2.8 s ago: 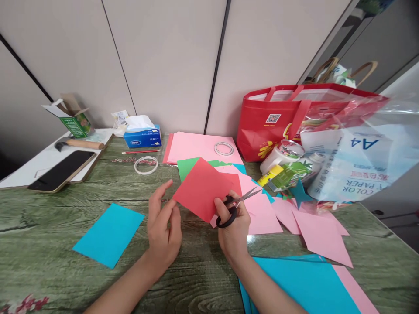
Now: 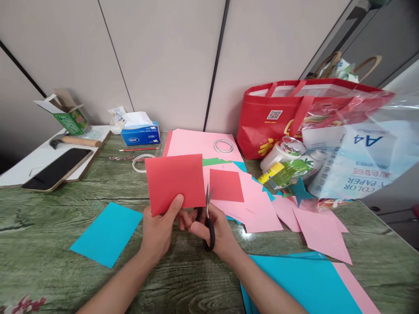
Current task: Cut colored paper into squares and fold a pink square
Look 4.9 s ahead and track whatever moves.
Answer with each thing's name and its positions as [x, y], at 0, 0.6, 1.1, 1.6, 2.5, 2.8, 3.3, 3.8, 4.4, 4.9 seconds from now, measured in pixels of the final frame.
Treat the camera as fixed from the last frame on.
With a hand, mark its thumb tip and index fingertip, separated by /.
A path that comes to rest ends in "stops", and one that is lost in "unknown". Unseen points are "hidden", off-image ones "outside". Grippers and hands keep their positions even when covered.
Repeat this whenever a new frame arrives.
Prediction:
black-handled scissors: [208, 220] [201, 223] [201, 221] [201, 221] [202, 220] [202, 220] [202, 221] [205, 218] [207, 219] [210, 211]
red paper square: [175, 182] [166, 181] [168, 182] [168, 182] [172, 184] [171, 184] [174, 184] [178, 187] [181, 189] [181, 188]
left hand: [184, 198]/[185, 209] [175, 195]/[170, 190] [178, 195]/[171, 195] [177, 194]/[172, 196] [176, 198]/[173, 201] [177, 198]/[172, 198] [180, 198]/[180, 197] [184, 201]/[182, 200] [184, 203]/[180, 209] [186, 203]/[186, 204]
right hand: [190, 225]/[189, 214] [187, 235]/[188, 220] [187, 229]/[190, 222] [186, 230]/[190, 223] [187, 229]/[188, 220] [187, 227]/[190, 221] [188, 231]/[188, 217] [190, 223]/[190, 216] [192, 220]/[190, 209] [197, 211]/[196, 210]

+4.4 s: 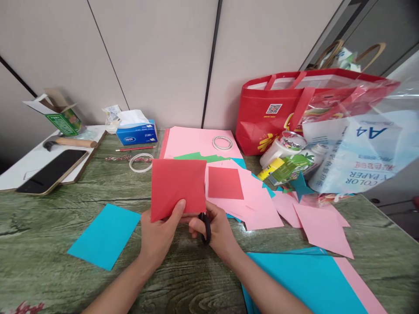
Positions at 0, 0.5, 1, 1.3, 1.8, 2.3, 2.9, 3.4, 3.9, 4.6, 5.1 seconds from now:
black-handled scissors: [205, 219] [208, 209] [220, 210] [226, 213] [209, 228] [219, 218] [202, 258] [151, 290] [153, 300] stops
red paper square: [179, 188] [178, 188] [208, 175] [228, 182] [231, 180] stops
blue paper square: [105, 236] [105, 236] [105, 236] [92, 240] [153, 219] [172, 206] [178, 183] [183, 189] [190, 191] [198, 193] [198, 193]
pink scrap paper: [321, 227] [321, 227] [321, 227] [321, 227] [321, 227] [321, 227] [321, 227] [321, 227] [321, 227] [316, 197] [355, 211]
left hand: [182, 203]/[177, 209] [183, 203]/[184, 204] [190, 210]/[182, 191] [141, 229]/[122, 213] [155, 208]/[156, 198] [154, 189]/[173, 189] [168, 187]/[170, 182] [175, 193]/[177, 185] unknown
right hand: [189, 221]/[188, 209] [194, 211]/[194, 210] [211, 196]/[214, 201] [218, 193]/[216, 195] [190, 215]/[193, 204] [197, 208]/[203, 199] [181, 232]/[186, 216] [171, 267]/[166, 249] [264, 222]/[259, 212] [342, 207]/[341, 193] [397, 187]/[418, 175]

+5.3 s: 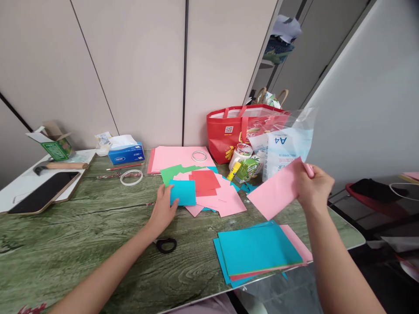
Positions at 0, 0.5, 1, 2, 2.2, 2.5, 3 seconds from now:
pink scrap paper: [279, 189] [199, 195] [223, 166] [297, 128] hidden hidden hidden
left hand: [181, 199]/[178, 185] [197, 191]/[192, 174] [209, 191]/[214, 165] [183, 198]/[186, 178] [183, 199]/[186, 180] [182, 207]/[177, 181] [185, 211]/[176, 186]
right hand: [298, 166]/[293, 168] [212, 187]/[201, 181] [225, 155]/[217, 152] [282, 103]/[285, 112] unknown

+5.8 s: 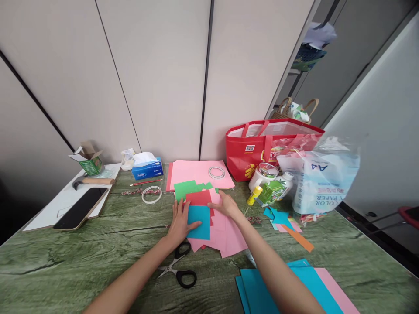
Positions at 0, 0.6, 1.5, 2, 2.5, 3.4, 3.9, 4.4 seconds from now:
black-handled scissors: [172, 269] [172, 269] [172, 269] [178, 251] [181, 250] [182, 248] [170, 216] hidden
red paper square: [200, 199] [203, 197] [210, 180] hidden hidden hidden [206, 183] [197, 189]
blue paper square: [199, 222] [202, 220] [212, 199] [211, 211] [210, 212] [208, 206] [206, 204] [191, 214]
stack of colored paper squares: [204, 215] [209, 215] [211, 202] [203, 204] [204, 204] [202, 202] [200, 201] [188, 210]
pink paper square: [232, 240] [236, 239] [233, 235] [211, 253] [208, 255] [206, 253] [205, 253] [205, 259]
left hand: [199, 221]/[190, 201] [198, 218]/[192, 201] [183, 211]/[173, 196] [188, 240]/[193, 222] unknown
right hand: [209, 206]/[215, 196] [206, 205]/[207, 189] [216, 193]/[212, 191] [210, 200]/[208, 202] [209, 206]/[208, 204] [209, 202]/[207, 200] [209, 201]/[206, 198] [199, 206]/[198, 200]

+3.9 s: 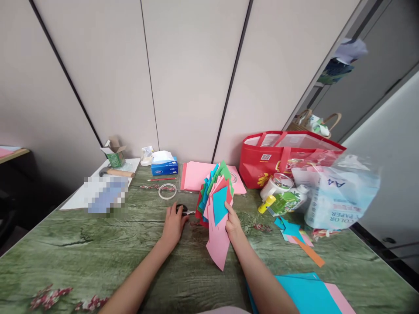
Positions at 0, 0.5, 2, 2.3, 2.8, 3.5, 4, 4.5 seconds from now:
red paper square: [221, 185] [215, 191] [194, 199] [198, 199] [198, 196] [197, 195] hidden hidden
blue paper square: [220, 205] [207, 212] [185, 216] [184, 214] [175, 207] [173, 207] [172, 209] hidden
stack of colored paper squares: [215, 201] [205, 209] [187, 210] [193, 217] [189, 214] [188, 212] [186, 209] [184, 207]
pink paper square: [218, 249] [219, 255] [219, 257] [203, 226] [189, 217] [189, 216] [184, 223] [184, 222]
blue paper square: hidden hidden [212, 210] [214, 210] [217, 211] [234, 192] [193, 201] [186, 201]
left hand: [186, 214]/[187, 208] [170, 196]/[184, 197] [181, 210]/[177, 203] [185, 213]/[185, 210] [182, 212]/[181, 206] [181, 212]/[178, 204] stops
right hand: [223, 203]/[219, 199] [215, 206]/[213, 201] [224, 235]/[223, 232] [204, 208]/[201, 199] [223, 201]/[219, 200] [251, 198]/[253, 194] [200, 223]/[194, 211] [206, 221]/[206, 209]

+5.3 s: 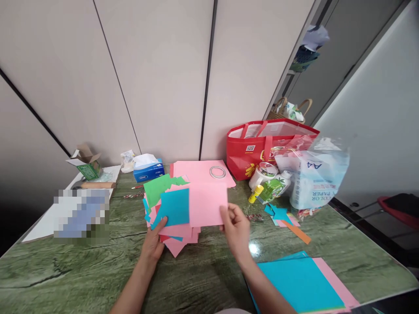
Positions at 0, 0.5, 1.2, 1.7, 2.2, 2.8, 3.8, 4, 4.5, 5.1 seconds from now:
stack of colored paper squares: [172, 212] [175, 214] [175, 215] [181, 219] [187, 224] [182, 220] [198, 249] [195, 242] [184, 227] [183, 221]
blue paper square: [175, 208] [182, 198] [181, 199] [184, 198] [188, 206] [172, 199] hidden hidden hidden hidden
pink paper square: [208, 202] [174, 221] [174, 221] hidden hidden hidden hidden hidden hidden hidden
pink paper square: hidden [199, 210] [225, 197] [182, 223] [183, 232] [170, 225] hidden hidden hidden hidden
pink and blue paper squares: hidden hidden hidden hidden [208, 193] [197, 214] [192, 260] [190, 251] [186, 255] [190, 250]
green paper square: hidden hidden hidden hidden [182, 186] [172, 187] [204, 197] [226, 177] [186, 230] [190, 223]
left hand: [168, 219]/[164, 212] [170, 220]/[167, 210] [171, 220]/[166, 210] [173, 220]/[171, 213] [179, 227]/[176, 217] [174, 222]/[172, 212] [188, 252]/[193, 240] [186, 241]/[188, 231] [178, 226]/[180, 219] [173, 221]/[176, 213]
right hand: [224, 208]/[221, 209] [200, 216]/[200, 210] [237, 199]/[235, 205] [196, 211]/[194, 208] unknown

